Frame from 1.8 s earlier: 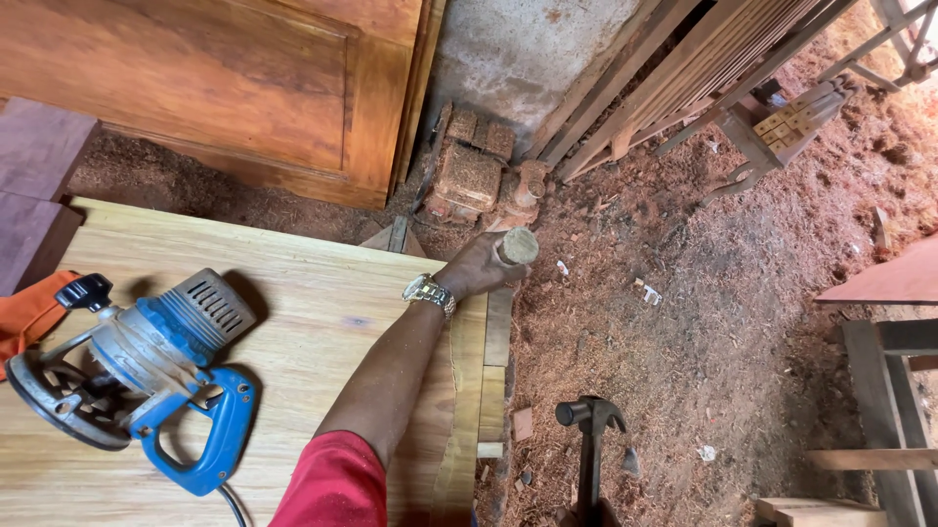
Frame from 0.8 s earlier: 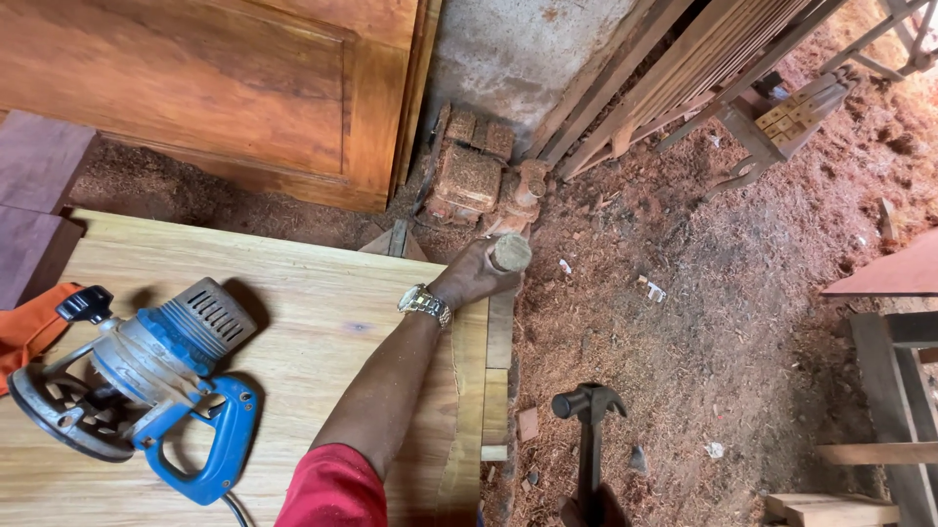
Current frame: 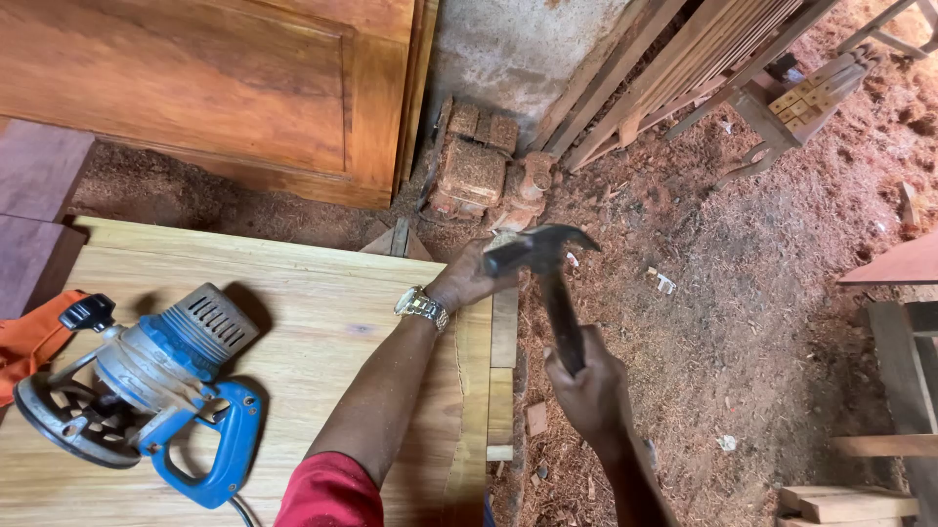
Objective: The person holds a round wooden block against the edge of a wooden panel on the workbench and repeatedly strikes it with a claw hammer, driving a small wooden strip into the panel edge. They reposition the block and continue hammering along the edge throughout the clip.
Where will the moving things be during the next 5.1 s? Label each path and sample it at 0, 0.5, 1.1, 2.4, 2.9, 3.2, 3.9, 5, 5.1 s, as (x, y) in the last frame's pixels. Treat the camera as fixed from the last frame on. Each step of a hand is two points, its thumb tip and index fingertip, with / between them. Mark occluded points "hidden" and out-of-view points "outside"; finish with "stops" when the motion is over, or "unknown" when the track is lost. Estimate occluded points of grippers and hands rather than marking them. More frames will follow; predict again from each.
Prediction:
black claw hammer: (557, 296) (558, 291) (541, 293) (528, 283) (523, 306) (573, 302) (764, 387) (609, 349) (507, 321)
round wooden block (chisel-like handle): (504, 249) (498, 262) (494, 260) (484, 262) (485, 278) (483, 283) (483, 280) (478, 283) (468, 299)
left hand: (507, 255)/(511, 248) (493, 245)/(508, 244) (513, 272)/(512, 255) (478, 243)/(497, 250) (492, 269)/(501, 261) (488, 268)/(498, 267) (501, 292)/(501, 271) (492, 299)/(489, 283) (491, 311)/(485, 291)
right hand: (557, 357)/(567, 347) (564, 358)/(577, 346) (558, 359)/(565, 341) (545, 355)/(556, 331) (540, 379)/(550, 348) (559, 373)/(574, 353) (589, 339)/(600, 330) (538, 385)/(544, 371) (532, 379)/(540, 364)

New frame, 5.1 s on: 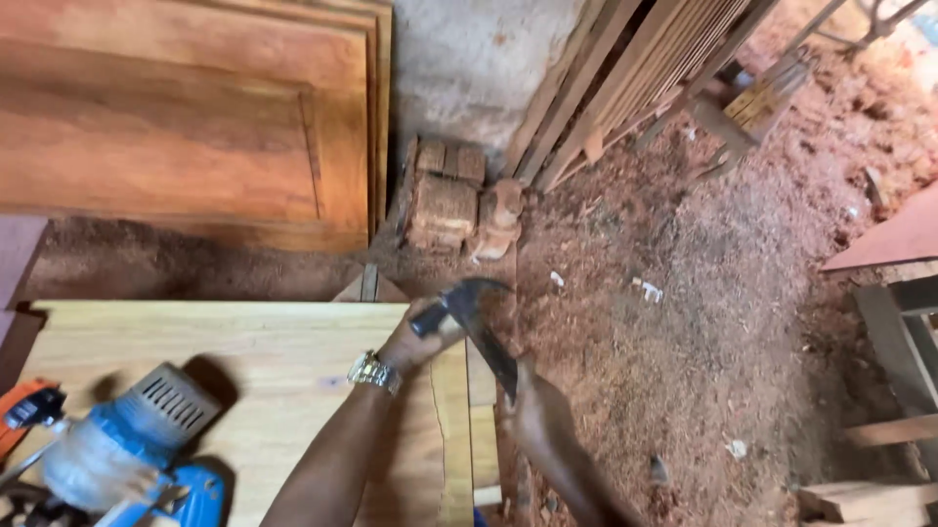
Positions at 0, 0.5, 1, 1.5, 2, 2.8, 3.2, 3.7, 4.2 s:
black claw hammer: (484, 337) (548, 356) (587, 390) (581, 374) (582, 374) (577, 364) (578, 363) (565, 329) (590, 306)
round wooden block (chisel-like handle): (444, 321) (440, 283) (462, 296) (462, 292) (468, 293) (468, 290) (469, 291) (457, 291) (466, 287)
left hand: (467, 329)/(460, 310) (461, 284)/(460, 272) (475, 296)/(477, 282) (485, 311)/(477, 285) (489, 313)/(481, 286) (486, 309)/(481, 282) (486, 312)/(481, 286) (478, 309)/(477, 282) (484, 306)/(478, 278)
right hand: (516, 392)/(523, 375) (533, 411)/(546, 402) (563, 417)/(589, 394) (559, 402)/(573, 397) (558, 402)/(575, 398) (551, 395)/(570, 391) (552, 393)/(569, 383) (533, 368)/(543, 339) (517, 355)/(523, 344)

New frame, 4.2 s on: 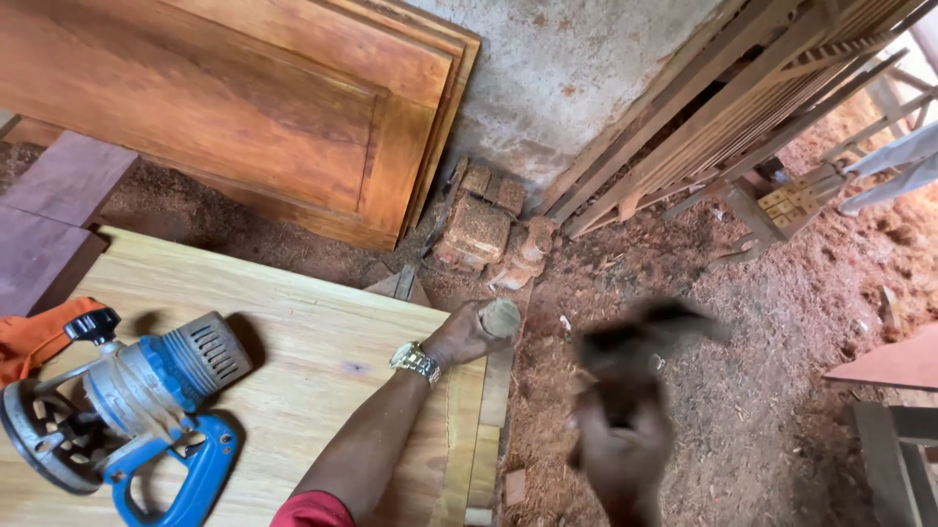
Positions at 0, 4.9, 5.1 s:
black claw hammer: (627, 366) (607, 480) (609, 461)
round wooden block (chisel-like handle): (498, 319) (517, 304) (517, 306)
left hand: (512, 342)/(511, 314) (534, 329)/(527, 300) (533, 331)/(528, 301)
right hand: (546, 397)/(553, 387) (578, 518)/(594, 502) (579, 502)/(595, 488)

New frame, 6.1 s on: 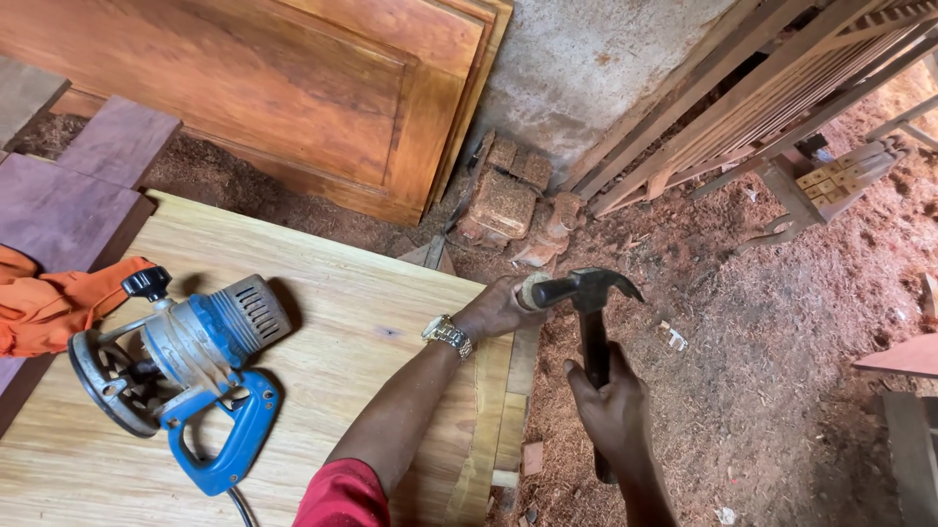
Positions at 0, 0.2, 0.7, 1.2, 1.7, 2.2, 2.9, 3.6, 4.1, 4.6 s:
black claw hammer: (594, 337) (578, 340) (585, 335) (808, 395) (561, 336) (800, 410) (715, 385) (548, 354) (619, 439) (585, 497)
round wooden block (chisel-like handle): (531, 294) (534, 298) (531, 298) (533, 299) (519, 309) (524, 303) (519, 304) (515, 329) (528, 284) (502, 289)
left hand: (548, 320)/(550, 289) (551, 323)/(554, 292) (547, 320)/(553, 291) (544, 323)/(547, 296) (534, 331)/(531, 306) (537, 326)/(541, 300) (534, 334)/(533, 305) (530, 340)/(526, 311) (548, 295)/(544, 283) (531, 323)/(519, 292)
right hand: (575, 367)/(588, 356) (566, 369)/(576, 358) (568, 369)/(584, 355) (718, 340)/(735, 330) (566, 381)/(572, 354) (681, 372)/(675, 381) (615, 365)/(625, 359) (557, 390)/(567, 367) (595, 466)/(604, 467) (556, 523)/(568, 519)

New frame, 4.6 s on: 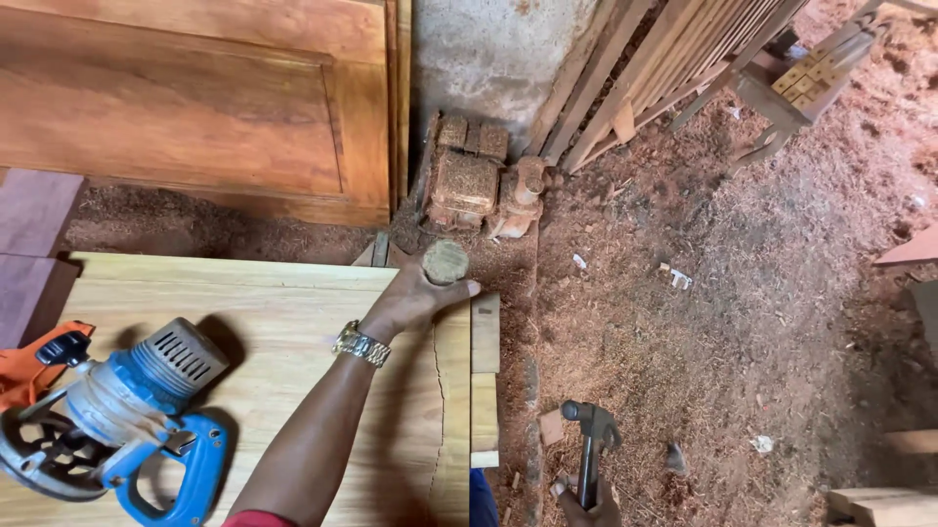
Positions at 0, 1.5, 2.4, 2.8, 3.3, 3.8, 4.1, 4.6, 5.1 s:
black claw hammer: (591, 457) (625, 443) (631, 439) (629, 439) (629, 438) (626, 436) (625, 435) (621, 430) (612, 413)
round wooden block (chisel-like handle): (444, 263) (491, 259) (487, 250) (487, 249) (488, 251) (489, 254) (485, 253) (489, 264) (488, 272)
left hand: (478, 292)/(466, 264) (511, 284)/(500, 264) (507, 276)/(499, 254) (507, 275)/(498, 253) (514, 278)/(508, 255) (509, 277)/(503, 259) (506, 276)/(501, 259) (504, 288)/(502, 263) (503, 298)/(504, 269)
right hand: (564, 488)/(577, 482) (598, 475)/(621, 457) (625, 465)/(623, 460) (604, 476)/(624, 458) (605, 476)/(624, 456) (606, 472)/(624, 462) (601, 471)/(620, 462) (599, 468)/(617, 457) (583, 451)/(607, 440)

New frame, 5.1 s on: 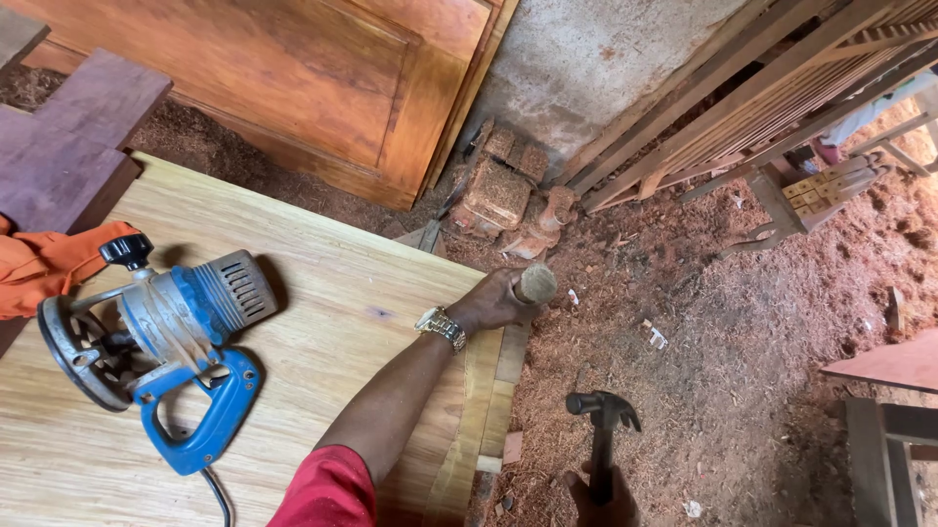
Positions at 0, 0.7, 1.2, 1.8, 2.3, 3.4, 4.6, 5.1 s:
black claw hammer: (602, 445) (601, 392) (592, 344) (693, 336) (552, 332) (792, 446) (556, 373) (591, 490)
round wooden block (chisel-like handle): (535, 285) (532, 296) (527, 297) (527, 298) (514, 292) (516, 303) (526, 336) (478, 279)
left hand: (544, 314)/(549, 287) (541, 324)/(546, 290) (541, 319)/(546, 284) (536, 325)/(544, 287) (529, 311)/(538, 291) (528, 334)/(535, 300) (531, 312)/(535, 317) (513, 303)/(498, 284)
right hand: (569, 475)/(590, 469) (568, 417)/(585, 408) (567, 372)/(581, 369) (630, 356)/(650, 345) (552, 377)/(556, 359) (634, 370)/(643, 354) (543, 414)/(551, 392) (564, 513)/(581, 501)

